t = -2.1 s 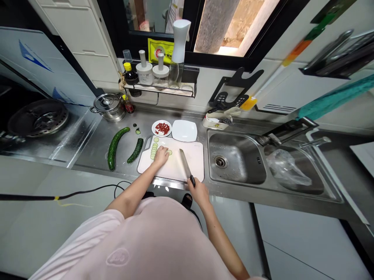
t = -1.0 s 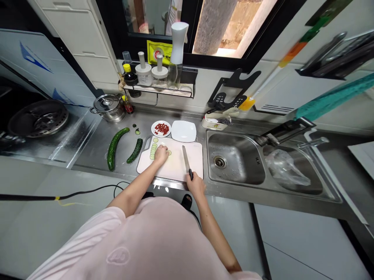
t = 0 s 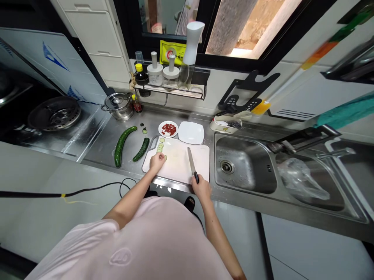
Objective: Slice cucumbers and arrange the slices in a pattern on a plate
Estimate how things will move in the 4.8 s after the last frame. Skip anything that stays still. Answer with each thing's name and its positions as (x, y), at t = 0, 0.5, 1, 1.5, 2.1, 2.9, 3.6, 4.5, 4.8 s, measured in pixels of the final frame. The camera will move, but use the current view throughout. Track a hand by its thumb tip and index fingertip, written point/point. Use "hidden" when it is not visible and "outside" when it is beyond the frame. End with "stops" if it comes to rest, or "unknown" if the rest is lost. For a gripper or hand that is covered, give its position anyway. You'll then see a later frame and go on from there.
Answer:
black-handled cleaver: (192, 163) (191, 163) (191, 163) (191, 163) (192, 162) (191, 162) (186, 165) (181, 169) (181, 169)
round cucumber slice: (162, 140) (162, 140) (162, 140) (162, 140) (166, 142) (175, 156) stops
left hand: (165, 158)/(164, 158) (155, 159)/(156, 158) (159, 147)/(159, 144) (162, 142)/(161, 139) (164, 142)/(165, 140) (174, 156)/(174, 154) stops
right hand: (193, 177)/(196, 179) (193, 177)/(195, 179) (193, 177)/(196, 179) (194, 177)/(195, 179) (194, 176)/(196, 179) (194, 176)/(195, 179) (191, 179)/(193, 182) (188, 183)/(190, 185) (187, 183)/(190, 185)

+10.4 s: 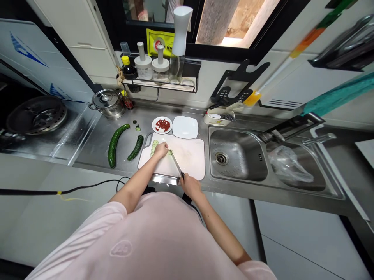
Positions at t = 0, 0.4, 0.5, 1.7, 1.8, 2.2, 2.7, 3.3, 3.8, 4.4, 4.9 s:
black-handled cleaver: (177, 164) (178, 165) (177, 165) (179, 170) (180, 171) (183, 167) (183, 163) (181, 162) (189, 160) (200, 158) (201, 157)
round cucumber slice: (170, 152) (170, 152) (170, 152) (171, 152) (171, 153) (170, 152) (171, 152) (165, 157) (153, 158) stops
left hand: (168, 150)/(168, 148) (168, 150)/(168, 148) (168, 150)/(168, 148) (168, 152)/(169, 149) (168, 152)/(169, 149) (169, 153)/(170, 150) (170, 152)/(170, 150) (164, 157)/(163, 157) (152, 158)/(151, 157) stops
right hand: (182, 178)/(184, 179) (183, 178)/(185, 180) (183, 179)/(185, 180) (185, 184)/(188, 187) (186, 185)/(189, 187) (187, 181)/(190, 183) (185, 175)/(188, 178) (184, 174)/(187, 177) (191, 172)/(193, 173) (200, 168)/(200, 172) (201, 168)/(204, 168)

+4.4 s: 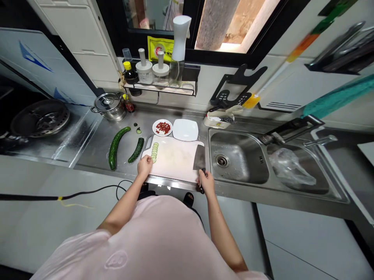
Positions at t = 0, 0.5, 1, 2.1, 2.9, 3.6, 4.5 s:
white square plate: (185, 130) (185, 130) (185, 130) (185, 130) (186, 131) (179, 150) (176, 154)
left hand: (151, 161)/(151, 160) (151, 161)/(151, 159) (155, 160)/(155, 157) (178, 139)/(175, 137) (177, 136)/(175, 137) (168, 158)/(163, 156) (164, 164)/(160, 162)
right hand: (200, 170)/(200, 174) (201, 170)/(204, 171) (200, 170)/(205, 171) (196, 139)/(199, 141) (196, 140)/(198, 141) (191, 161)/(193, 161) (185, 167)/(187, 167)

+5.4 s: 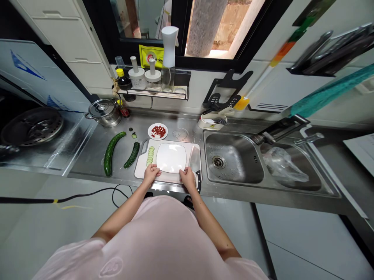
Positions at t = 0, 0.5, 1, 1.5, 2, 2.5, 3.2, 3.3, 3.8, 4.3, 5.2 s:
round cucumber slice: (148, 164) (148, 164) (148, 164) (150, 164) (160, 157) (166, 159) (168, 157) (168, 156) (168, 153) (170, 152) (171, 150)
left hand: (161, 168)/(156, 166) (154, 167)/(152, 165) (148, 166)/(145, 165) (149, 165)/(147, 166) (158, 157)/(156, 155) (166, 158)/(164, 156) (166, 155)/(168, 159) (168, 155)/(168, 158) (169, 158)/(167, 154) (170, 156)/(168, 152) (168, 152)/(171, 148)
right hand: (181, 170)/(183, 170) (181, 170)/(183, 169) (183, 174)/(184, 170) (183, 173)/(183, 170) (180, 161)/(179, 159) (169, 157)/(168, 157) (172, 158)/(169, 157) (172, 158)/(169, 157) (172, 158)/(171, 159) (172, 157)/(171, 159) (173, 154)/(173, 153)

